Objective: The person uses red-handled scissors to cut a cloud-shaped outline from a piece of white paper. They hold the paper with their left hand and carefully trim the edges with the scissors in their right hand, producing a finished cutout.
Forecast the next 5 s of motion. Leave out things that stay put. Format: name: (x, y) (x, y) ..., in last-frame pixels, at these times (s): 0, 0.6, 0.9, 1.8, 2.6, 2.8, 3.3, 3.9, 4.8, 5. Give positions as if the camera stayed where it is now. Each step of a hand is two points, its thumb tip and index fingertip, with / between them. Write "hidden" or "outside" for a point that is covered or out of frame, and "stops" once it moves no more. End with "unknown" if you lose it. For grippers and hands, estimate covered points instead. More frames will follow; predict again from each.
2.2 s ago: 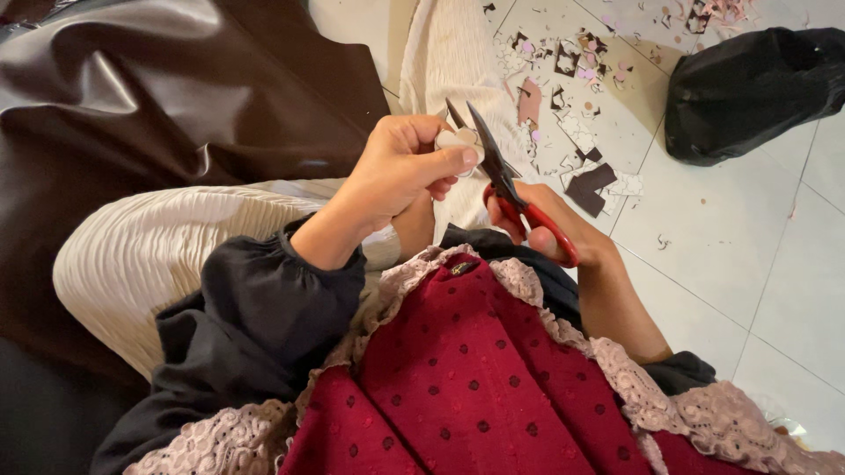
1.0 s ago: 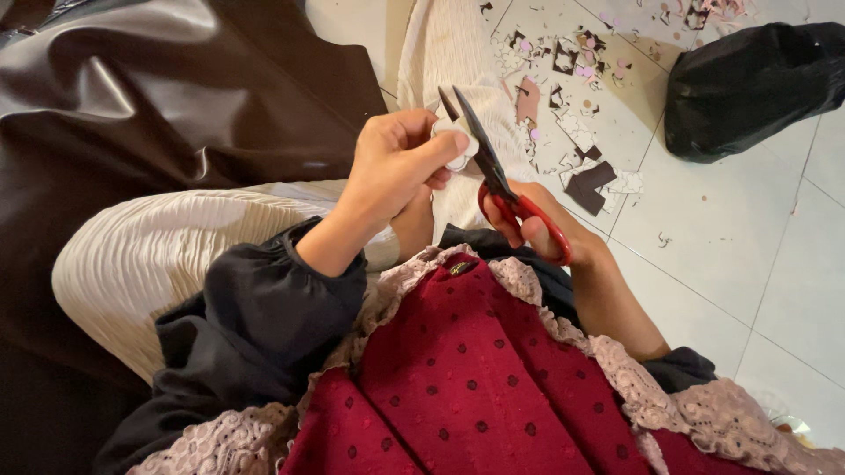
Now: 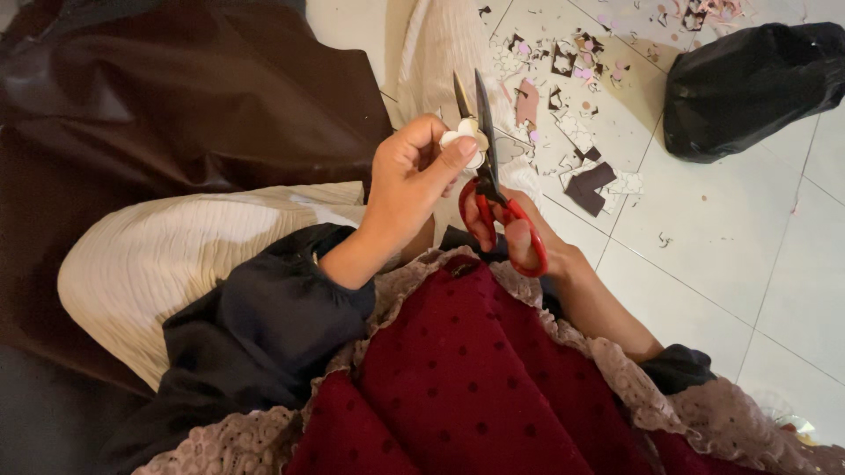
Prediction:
red-handled scissors: (487, 178) (485, 182) (490, 179) (508, 190) (558, 118) (546, 114) (527, 135) (526, 169) (655, 161) (609, 167)
white cloud-shaped paper cutout: (463, 142) (467, 140) (467, 141) (459, 163) (467, 152) (474, 155) (465, 182) (469, 187) (569, 175) (529, 193)
left hand: (468, 142)/(452, 166) (468, 139)/(451, 161) (468, 138)/(452, 158) (462, 161)/(456, 170) (466, 155)/(453, 145) (464, 156)/(455, 162) (424, 163)/(441, 173) (426, 221)/(428, 169) (594, 442)/(624, 424) unknown
right hand: (529, 228)/(479, 224) (521, 236)/(475, 229) (534, 231)/(487, 229) (564, 235)/(536, 242) (496, 176)/(520, 159) (488, 165)/(514, 152) (479, 183)/(496, 177) (476, 188)/(488, 183) (580, 189)/(596, 182) (545, 206)/(557, 198)

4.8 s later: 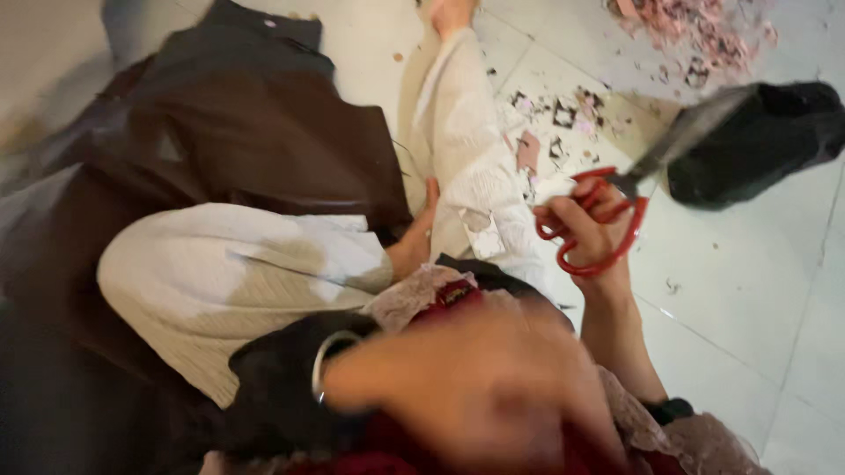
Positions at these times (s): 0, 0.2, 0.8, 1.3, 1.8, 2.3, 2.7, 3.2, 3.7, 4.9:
red-handled scissors: (631, 178) (586, 181) (539, 193) (473, 210) (456, 224) (448, 246) (447, 246) (448, 245) (450, 246) (461, 252)
white cloud-shaped paper cutout: (552, 190) (513, 205) (465, 224) (405, 197) (387, 182) (378, 173) (379, 172) (382, 172) (382, 174) (391, 183)
right hand: (562, 203)/(577, 197) (527, 217)/(540, 210) (484, 231)/(493, 223) (453, 243)/(448, 234) (445, 254)/(449, 255) (439, 275)/(455, 278) (439, 275)/(454, 279) (439, 272)/(460, 279) (443, 272)/(461, 277) (459, 284)/(471, 284)

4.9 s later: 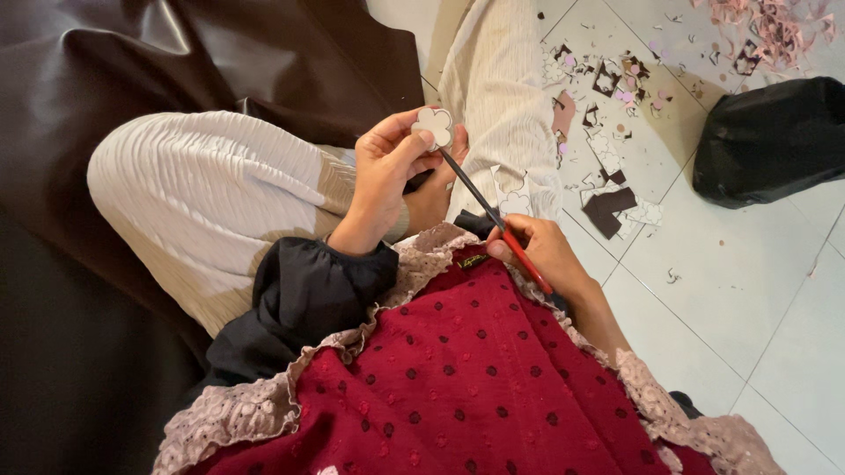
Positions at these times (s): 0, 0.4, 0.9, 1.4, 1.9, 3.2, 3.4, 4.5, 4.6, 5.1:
red-handled scissors: (491, 214) (492, 213) (492, 213) (492, 215) (552, 162) (562, 142) (598, 151) (551, 173) (546, 188) (523, 241)
white cloud-shaped paper cutout: (433, 127) (435, 130) (435, 132) (438, 135) (443, 132) (421, 128) (435, 133) (464, 156) (477, 171) (482, 192)
left hand: (426, 133)/(433, 112) (428, 135)/(436, 115) (431, 139)/(437, 116) (433, 139)/(439, 120) (439, 140)/(438, 128) (422, 133)/(418, 130) (425, 133)/(428, 135) (463, 165)/(466, 153) (478, 181)/(481, 162) (493, 206)/(491, 188)
right hand: (486, 247)/(494, 248) (487, 246)/(497, 252) (487, 245)/(503, 255) (487, 246)/(503, 257) (498, 213)/(526, 204) (506, 178)/(529, 175) (529, 174)/(551, 173) (526, 220)/(508, 193) (540, 244)/(507, 206) (549, 314)/(492, 246)

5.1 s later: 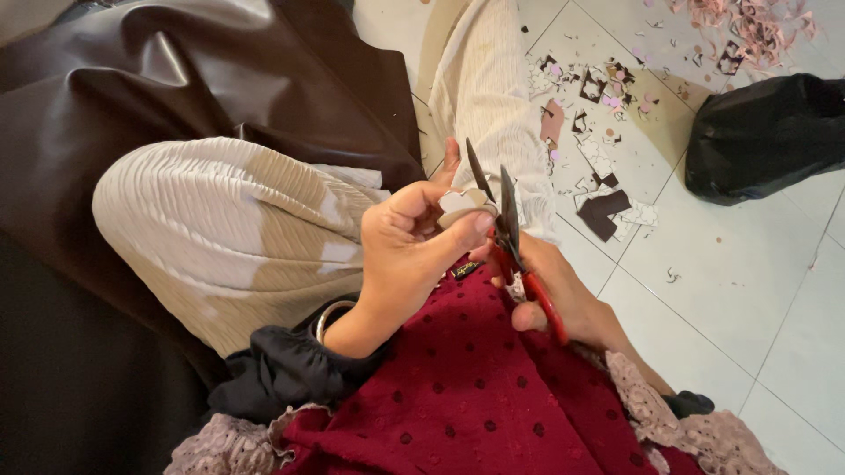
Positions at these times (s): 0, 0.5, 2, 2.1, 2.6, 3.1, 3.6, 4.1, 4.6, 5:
red-handled scissors: (510, 251) (508, 254) (504, 254) (505, 256) (513, 261) (527, 262) (530, 263) stops
white cloud-shaped paper cutout: (466, 206) (428, 187) (434, 187) (434, 190) (435, 194) (432, 199) (434, 203) stops
left hand: (478, 219)/(475, 202) (438, 196)/(431, 189) (442, 195)/(444, 186) (443, 197)/(445, 188) (444, 203)/(450, 191) (452, 214)/(448, 203) (454, 216)/(451, 206) (455, 212)/(451, 205) (456, 213)/(449, 210) (456, 218)/(449, 215)
right hand: (535, 321)/(483, 256) (521, 333)/(505, 289) (524, 322)/(507, 295) (528, 323)/(513, 298) (541, 322)/(533, 298) (547, 326)/(548, 295) (551, 324)/(558, 295) (549, 327)/(538, 288) (536, 325)/(544, 289) (535, 326)/(543, 289)

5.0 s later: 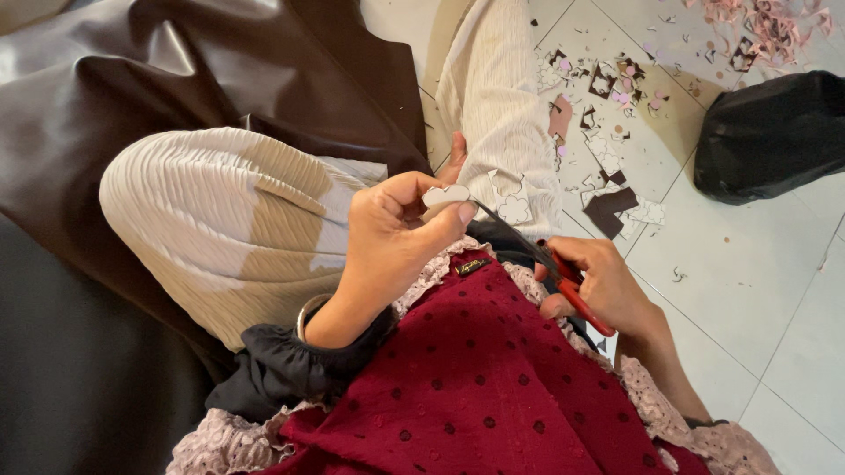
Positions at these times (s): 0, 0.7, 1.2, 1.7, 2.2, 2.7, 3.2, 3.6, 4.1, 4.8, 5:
red-handled scissors: (544, 259) (550, 262) (565, 235) (553, 218) (546, 230) (543, 253) (544, 260) (544, 261) (548, 259) (605, 110) (588, 95)
white cloud-shaped paper cutout: (446, 197) (449, 203) (431, 190) (426, 161) (438, 159) (449, 179) (451, 188) (452, 190) (454, 191) (512, 135) (506, 145)
left hand: (465, 208)/(459, 205) (464, 214)/(445, 218) (450, 199)/(440, 186) (446, 171)/(437, 163) (445, 179)/(451, 170) (455, 199)/(454, 183) (456, 206)/(457, 194) (457, 209)/(459, 194) (457, 209)/(458, 193) (518, 151)/(514, 136) (506, 150)/(498, 142)
right hand: (543, 319)/(550, 283) (552, 318)/(571, 283) (561, 297)/(558, 255) (545, 276)/(546, 239) (532, 281)/(543, 251) (549, 306)/(541, 280) (544, 321)/(542, 286) (543, 314)/(548, 292) (550, 311)/(563, 292) (533, 141)/(566, 138) (526, 130)/(555, 128)

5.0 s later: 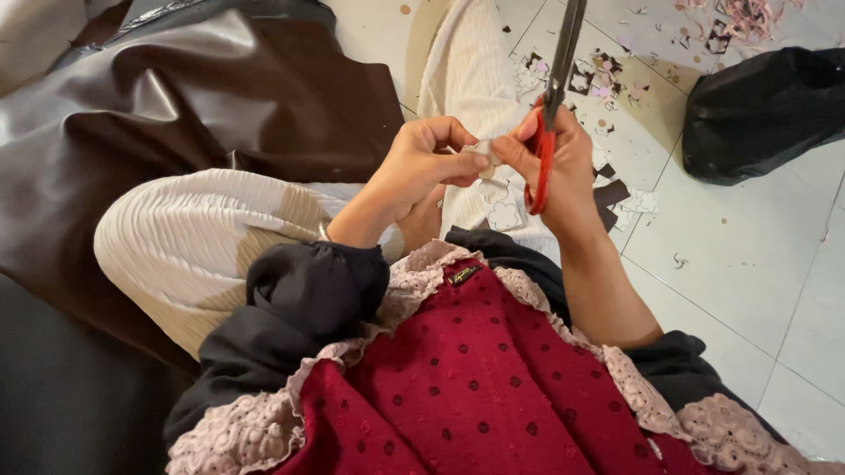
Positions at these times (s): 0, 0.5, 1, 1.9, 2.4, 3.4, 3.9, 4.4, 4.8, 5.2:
red-handled scissors: (553, 98) (558, 94) (523, 100) (524, 103) (528, 104) (510, 197) (507, 202) stops
white cloud-shaped paper cutout: (482, 153) (506, 108) (456, 135) (456, 148) (450, 129) (420, 118) (423, 120) (424, 124) stops
left hand: (483, 158)/(475, 151) (438, 125)/(440, 121) (441, 118)/(447, 128) (445, 129)/(442, 139) (444, 129)/(443, 121) (423, 122)/(422, 85) (424, 128)/(427, 92) (427, 133)/(429, 96) (427, 136)/(431, 101) (427, 137)/(435, 104)
right hand: (499, 137)/(527, 132) (507, 129)/(530, 122) (475, 144)/(493, 140) (482, 142)/(492, 141) (484, 146)/(494, 147) (500, 236)/(515, 216) (500, 244)/(514, 221) (499, 247)/(510, 226) stops

